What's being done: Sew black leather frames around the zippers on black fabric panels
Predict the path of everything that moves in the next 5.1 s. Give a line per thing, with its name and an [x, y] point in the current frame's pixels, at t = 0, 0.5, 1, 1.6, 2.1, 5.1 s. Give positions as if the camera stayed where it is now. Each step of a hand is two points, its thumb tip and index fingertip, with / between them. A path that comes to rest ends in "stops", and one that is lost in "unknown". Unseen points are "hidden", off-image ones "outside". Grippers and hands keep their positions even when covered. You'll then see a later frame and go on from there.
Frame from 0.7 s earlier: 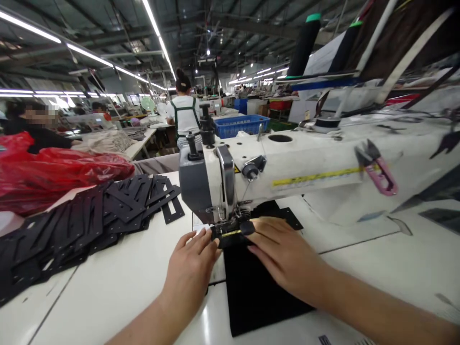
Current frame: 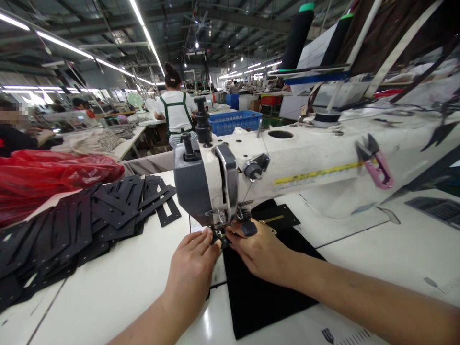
black fabric panel with gold zipper and sewn leather frame: [267, 268] [264, 264] [260, 254] [262, 255] [263, 257] outside
left hand: [218, 248]/[224, 245] [218, 242]/[222, 242] [216, 237]/[220, 240] stops
right hand: [234, 240]/[226, 240] [233, 237]/[229, 244] [232, 237]/[217, 236] [232, 235]/[220, 236] [231, 237]/[219, 233] outside

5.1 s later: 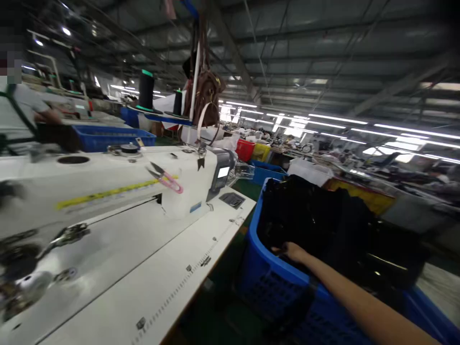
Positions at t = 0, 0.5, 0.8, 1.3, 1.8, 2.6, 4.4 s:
black fabric panel with gold zipper: hidden [285, 208] [170, 257] outside outside [97, 344] outside
right hand: [275, 238]/[278, 238] [287, 203]/[290, 205] [195, 231]/[197, 230] outside outside [129, 270]/[138, 271] outside

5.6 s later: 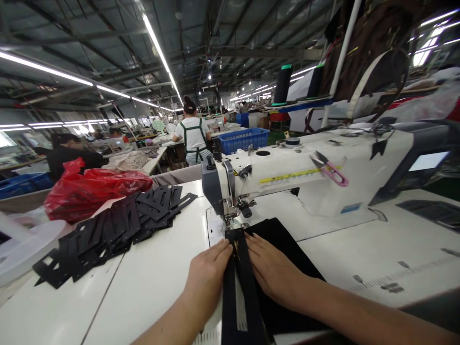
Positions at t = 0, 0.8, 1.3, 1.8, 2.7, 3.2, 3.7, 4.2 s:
black fabric panel with gold zipper: [277, 273] [276, 255] [279, 257] [278, 260] [268, 240] [267, 236] [269, 237] [269, 240]
black leather zipper frame: [239, 287] [244, 261] [245, 261] [247, 267] [238, 249] stops
left hand: [222, 260]/[233, 250] [231, 257]/[238, 246] [231, 257]/[238, 248] [231, 257]/[240, 245] [231, 243]/[237, 233] [230, 245]/[238, 232] [230, 246]/[237, 234] [234, 243]/[238, 233]
right hand: [250, 262]/[233, 245] [248, 267]/[235, 237] [248, 268]/[236, 235] [249, 263]/[236, 240] [247, 251]/[231, 234] stops

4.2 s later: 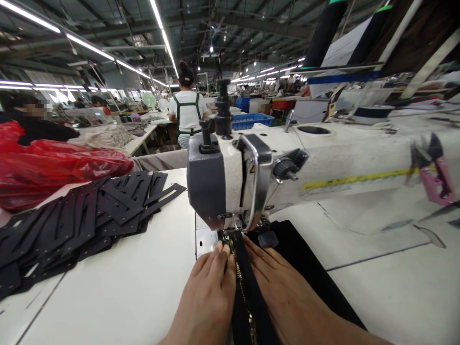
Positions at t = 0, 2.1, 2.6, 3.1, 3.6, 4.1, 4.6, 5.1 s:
black fabric panel with gold zipper: [291, 276] [290, 268] [283, 252] [279, 255] [277, 243] [271, 249] [275, 251] [281, 257]
black leather zipper frame: [243, 289] [238, 266] [234, 248] [230, 246] [230, 249] [236, 255] stops
left hand: [233, 278]/[239, 256] [230, 275]/[238, 259] [221, 263]/[233, 248] [218, 270]/[233, 264] [225, 272]/[233, 260] [226, 278]/[242, 265] [223, 285]/[243, 268] [232, 298]/[247, 284]

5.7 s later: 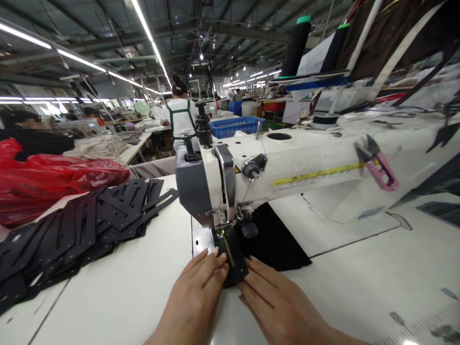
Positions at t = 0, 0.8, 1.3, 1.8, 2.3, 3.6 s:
black fabric panel with gold zipper: [267, 241] [269, 246] [264, 237] [263, 227] [261, 225] [260, 221]
black leather zipper frame: [227, 244] [227, 246] [226, 242] [228, 238] [227, 237] [221, 237]
left hand: [222, 280]/[233, 269] [223, 280]/[233, 271] [223, 266]/[232, 259] [219, 250]/[233, 242] [215, 257]/[225, 246] [214, 242]/[221, 245]
right hand: [249, 291]/[232, 281] [246, 292]/[231, 286] [242, 278]/[229, 276] [237, 257]/[222, 254] [243, 255]/[231, 253] [235, 240]/[223, 245]

